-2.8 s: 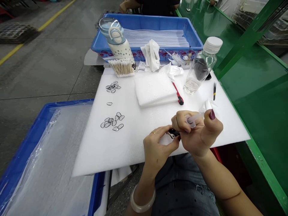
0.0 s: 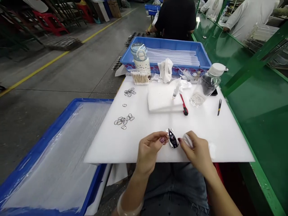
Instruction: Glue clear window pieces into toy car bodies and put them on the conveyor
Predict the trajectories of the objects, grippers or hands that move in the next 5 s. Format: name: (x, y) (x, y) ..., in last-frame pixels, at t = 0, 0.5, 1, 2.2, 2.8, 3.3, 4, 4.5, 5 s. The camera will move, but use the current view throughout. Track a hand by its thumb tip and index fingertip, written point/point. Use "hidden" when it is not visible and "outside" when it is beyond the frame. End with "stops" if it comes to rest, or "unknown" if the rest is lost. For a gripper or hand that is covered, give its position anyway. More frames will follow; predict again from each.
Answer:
white wiping cloth: (188, 141) (191, 134) (195, 137) (195, 137) (195, 137) (206, 141) (162, 142) (165, 141) (175, 142)
black tweezers with yellow band: (219, 107) (219, 107) (221, 105) (195, 152) (223, 122) stops
clear black-rimmed window piece: (163, 140) (157, 138) (158, 139) (157, 140) (157, 140) (159, 141) (158, 145) (159, 144) (161, 144)
left hand: (163, 136)/(164, 133) (157, 138)/(160, 135) (157, 138)/(160, 136) (156, 137)/(160, 136) (155, 138)/(160, 137) (156, 140)/(161, 138) (160, 145)/(160, 141) (161, 145)/(161, 141) (163, 144)/(162, 140)
right hand: (181, 141)/(186, 145) (184, 133)/(186, 136) (223, 112)/(224, 106) (178, 146)/(180, 148) (251, 127)/(250, 127) (207, 128)/(207, 133) (164, 146)/(160, 146) (170, 145)/(167, 146) (180, 143)/(175, 145)

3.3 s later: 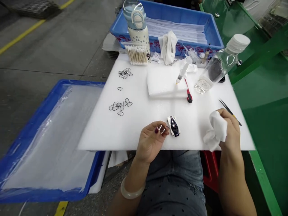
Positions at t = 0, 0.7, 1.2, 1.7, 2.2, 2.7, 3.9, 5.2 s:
white wiping cloth: (215, 130) (168, 131) (173, 130) (183, 131) (283, 23) (253, 76) (262, 72) (176, 156)
clear plastic bottle with white cap: (220, 65) (220, 65) (220, 65) (220, 65) (220, 65) (264, 50) (234, 71) (217, 62)
clear black-rimmed window piece: (162, 129) (161, 134) (162, 133) (164, 132) (164, 130) (163, 133) (162, 132) (167, 139)
left hand: (159, 128)/(163, 126) (163, 134)/(162, 130) (165, 133)/(163, 129) (167, 133)/(165, 129) (162, 130)/(164, 126) (161, 131)/(164, 129) (161, 131)/(164, 126) (170, 139)/(171, 132)
right hand: (213, 116)/(212, 122) (168, 135)/(163, 134) (176, 134)/(171, 135) (185, 132)/(180, 134) (250, 41)/(251, 35) (271, 65)/(270, 63) (265, 63)/(269, 59) (173, 137)/(173, 140)

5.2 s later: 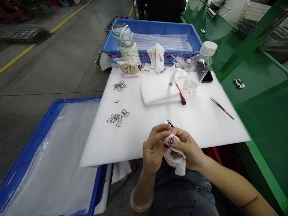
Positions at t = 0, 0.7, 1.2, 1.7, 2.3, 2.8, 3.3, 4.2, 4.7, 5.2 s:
black and white toy car body: (170, 124) (170, 124) (170, 124) (170, 124) (170, 124) (170, 124) (170, 124) (172, 128) (172, 128) (173, 130)
white wiping cloth: (175, 155) (188, 141) (162, 142) (162, 141) (174, 132) (180, 130) (182, 134) (181, 130) stops
clear black-rimmed window piece: (166, 142) (157, 138) (157, 141) (156, 141) (160, 140) (161, 141) (164, 140) (173, 129) hidden hidden
left hand: (169, 141)/(169, 135) (155, 138)/(158, 135) (161, 141)/(159, 138) (162, 141)/(158, 138) (164, 142)/(160, 137) (164, 142)/(159, 138) (168, 140)/(164, 136) (173, 133)/(172, 124) (170, 132)/(171, 125) (172, 137)/(174, 122)
right hand: (171, 138)/(173, 142) (179, 135)/(183, 135) (168, 147)/(162, 144) (168, 146)/(162, 143) (180, 134)/(175, 132) (182, 135)/(176, 132) (188, 136)/(181, 136) (179, 128)/(175, 128) stops

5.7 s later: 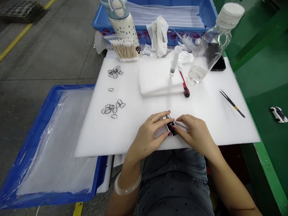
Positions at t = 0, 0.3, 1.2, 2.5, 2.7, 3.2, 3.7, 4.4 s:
black and white toy car body: (171, 126) (169, 127) (248, 109) outside stops
black and white toy car body: (279, 114) (279, 114) (279, 114) (169, 131) (170, 136) (172, 128) (171, 126) (171, 126)
clear glue syringe: (174, 62) (174, 62) (174, 62) (175, 68) (178, 63) (207, 102) (201, 114) (203, 117)
white wiping cloth: (181, 125) (179, 131) (214, 96) stops
left hand: (169, 131)/(174, 120) (170, 132)/(172, 122) (164, 127)/(165, 119) (171, 133)/(170, 121) (168, 140)/(175, 128) (173, 132)/(173, 122) (174, 129)/(173, 124) (174, 128)/(173, 122)
right hand: (175, 126)/(176, 125) (181, 135)/(175, 129) (231, 117)/(241, 100) (171, 79)/(174, 77) (172, 69)/(173, 77) (216, 97)/(185, 118) (244, 95)/(200, 126) (246, 101)/(197, 128)

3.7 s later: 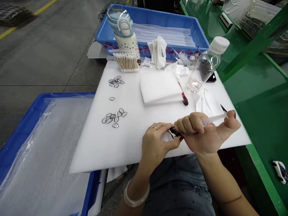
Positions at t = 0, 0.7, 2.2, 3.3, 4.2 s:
clear glue syringe: (206, 121) (208, 124) (171, 78) stops
white wiping cloth: (207, 103) (207, 103) (203, 106) (218, 105) (190, 128)
left hand: (177, 136)/(176, 131) (177, 135)/(176, 129) (174, 140)/(177, 128) (119, 117)/(119, 118) (173, 140)/(172, 134)
right hand: (240, 107)/(204, 132) (242, 111)/(202, 134) (210, 88)/(208, 90) (243, 85)/(242, 88) (193, 130)/(192, 130)

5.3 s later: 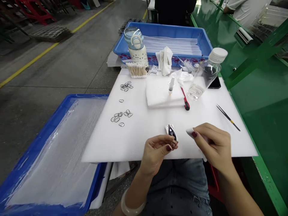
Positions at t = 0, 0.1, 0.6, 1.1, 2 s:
white wiping cloth: (191, 133) (186, 132) (183, 136) (182, 134) (177, 138)
clear black-rimmed window piece: (174, 143) (173, 139) (174, 137) hidden hidden
left hand: (173, 144)/(172, 139) (173, 141)/(172, 137) (172, 138)/(174, 133) (169, 138)/(172, 131) (173, 141)/(175, 132)
right hand: (192, 134)/(188, 136) (189, 131)/(185, 135) (179, 135)/(178, 135) (178, 134)/(178, 136) (180, 144)/(175, 139)

